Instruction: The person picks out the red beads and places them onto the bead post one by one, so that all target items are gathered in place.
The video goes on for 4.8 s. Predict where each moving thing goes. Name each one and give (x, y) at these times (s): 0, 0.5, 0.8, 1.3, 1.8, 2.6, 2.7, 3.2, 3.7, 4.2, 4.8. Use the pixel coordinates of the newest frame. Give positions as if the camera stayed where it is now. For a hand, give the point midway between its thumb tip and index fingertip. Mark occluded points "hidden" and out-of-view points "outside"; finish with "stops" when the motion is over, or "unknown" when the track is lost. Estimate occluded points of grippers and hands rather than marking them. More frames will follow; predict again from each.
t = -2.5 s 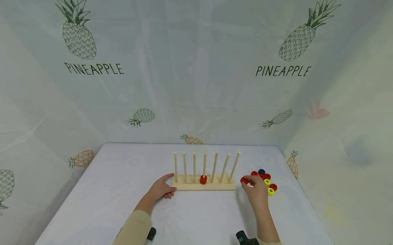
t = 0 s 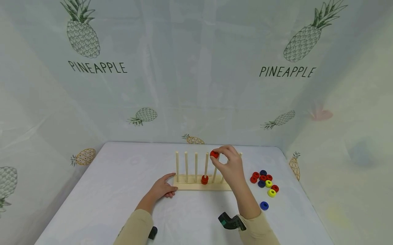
red bead: (214, 154) (211, 153) (210, 152) (209, 151) (208, 152) (207, 153) (207, 153) (207, 154) (207, 155) (205, 176) (205, 176)

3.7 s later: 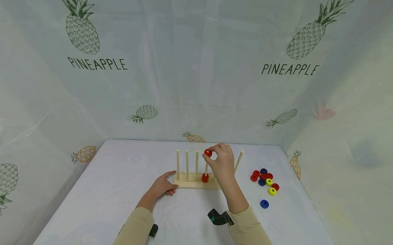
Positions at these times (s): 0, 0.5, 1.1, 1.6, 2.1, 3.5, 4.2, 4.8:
red bead: (208, 153) (206, 174) stops
right hand: (206, 156) (207, 156) (214, 158) (225, 165) (237, 170) (254, 179) stops

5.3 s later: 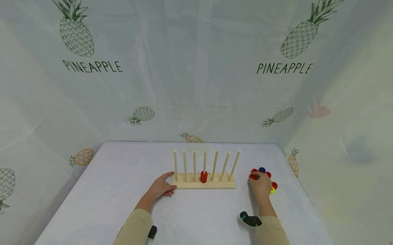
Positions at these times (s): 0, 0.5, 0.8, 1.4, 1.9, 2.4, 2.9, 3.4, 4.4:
red bead: (252, 176) (252, 176) (252, 176) (253, 175) (251, 173) (246, 173) (237, 169) (228, 165) (216, 155)
right hand: (254, 179) (255, 179) (254, 179) (254, 177) (252, 175) (247, 175) (238, 171) (228, 168) (216, 158)

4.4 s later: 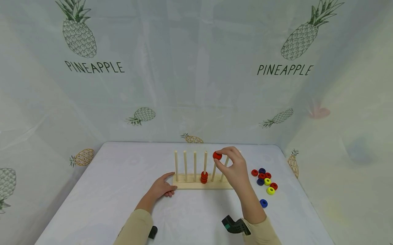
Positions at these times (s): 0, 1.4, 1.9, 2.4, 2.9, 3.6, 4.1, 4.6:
red bead: (217, 156) (208, 150) (207, 150) (206, 151) (206, 152) (206, 153) (205, 172) (205, 172)
right hand: (217, 159) (208, 153) stops

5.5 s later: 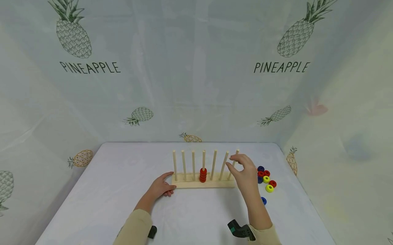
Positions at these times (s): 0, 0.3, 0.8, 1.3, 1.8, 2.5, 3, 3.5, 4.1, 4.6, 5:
right hand: (230, 163) (239, 166) (252, 171) (261, 178) (268, 183) (274, 187) (276, 188) stops

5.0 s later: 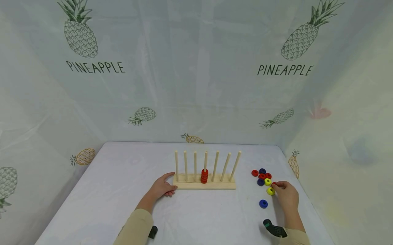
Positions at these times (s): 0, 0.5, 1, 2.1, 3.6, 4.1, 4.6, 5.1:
red bead: (274, 185) (274, 180) (269, 176) (250, 172) (225, 162) (218, 158) (213, 154) (209, 152)
right hand: (279, 188) (277, 183) (272, 179) (253, 173) (227, 163) (218, 160) (212, 156) (209, 154)

